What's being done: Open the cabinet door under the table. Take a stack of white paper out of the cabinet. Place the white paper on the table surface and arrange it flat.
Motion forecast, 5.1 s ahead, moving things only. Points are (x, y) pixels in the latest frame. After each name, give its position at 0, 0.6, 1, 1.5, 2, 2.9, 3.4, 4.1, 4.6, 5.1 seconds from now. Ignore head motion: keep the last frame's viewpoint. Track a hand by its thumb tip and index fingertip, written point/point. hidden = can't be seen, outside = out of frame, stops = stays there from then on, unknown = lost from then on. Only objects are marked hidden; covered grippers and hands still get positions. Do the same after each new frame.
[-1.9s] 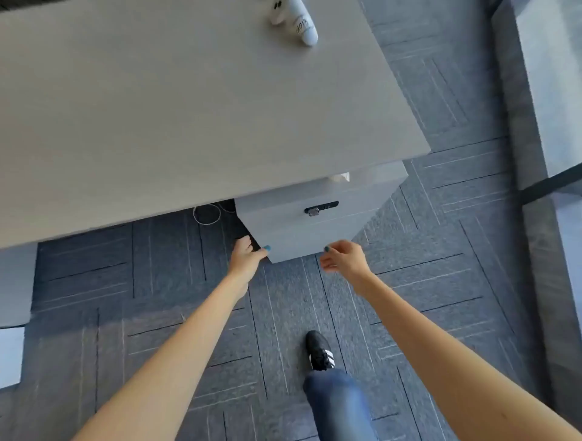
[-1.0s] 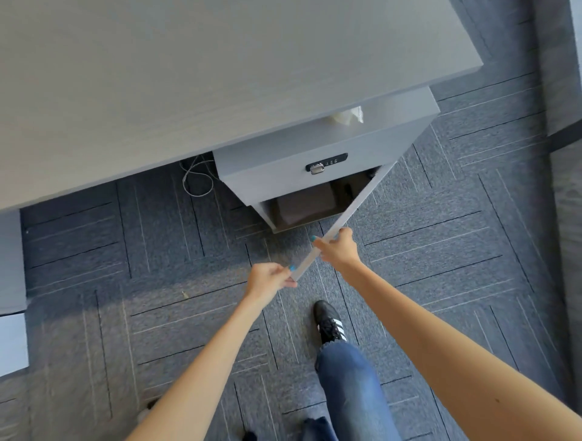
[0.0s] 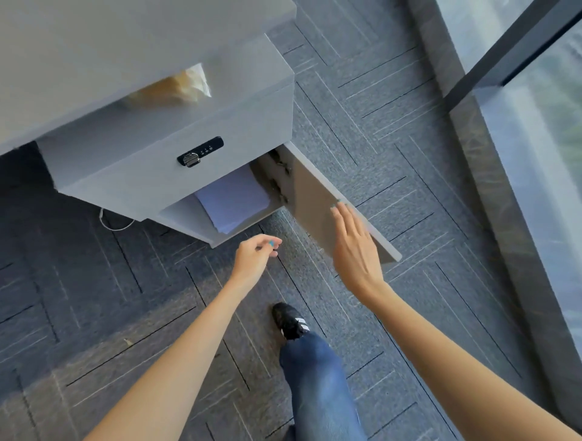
grey cabinet door: (327, 207) (336, 192) stops
stack of white paper: (233, 199) (233, 199) (233, 199) (227, 200) (225, 197) (227, 220) (206, 302) hidden hidden hidden
left hand: (268, 243)/(281, 244) (231, 219)/(240, 217) (222, 216)/(219, 207) (220, 217)/(209, 217) (226, 205)/(226, 207) (219, 224)/(211, 218) (217, 298)/(207, 278) unknown
right hand: (351, 248)/(338, 210) (274, 219)/(263, 208) (257, 203)/(261, 193) (259, 198)/(267, 188) (256, 203)/(261, 193) (260, 209)/(261, 201) (280, 278)/(277, 269) outside unknown

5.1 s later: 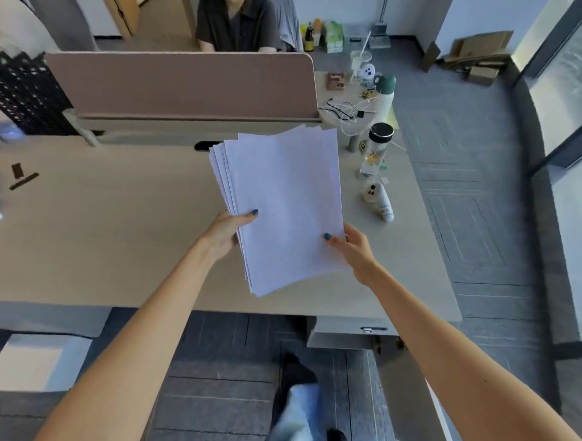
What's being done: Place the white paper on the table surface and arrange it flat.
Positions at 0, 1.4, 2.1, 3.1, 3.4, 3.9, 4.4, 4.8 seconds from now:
stack of white paper: (284, 209) (280, 168) (282, 168) (285, 189) (285, 199) stops
left hand: (261, 214)/(261, 207) (259, 154)/(250, 137) (240, 130)/(249, 144) (267, 173)/(268, 174) (260, 182)/(261, 183) (262, 185)/(253, 186) (271, 194)/(270, 182) (272, 198)/(272, 185)
right hand: (326, 239)/(324, 228) (307, 180)/(300, 159) (304, 173)/(300, 162) (299, 186)/(301, 184) (300, 192)/(309, 193) (301, 194)/(319, 189) (293, 197)/(297, 184) (296, 203)/(301, 188)

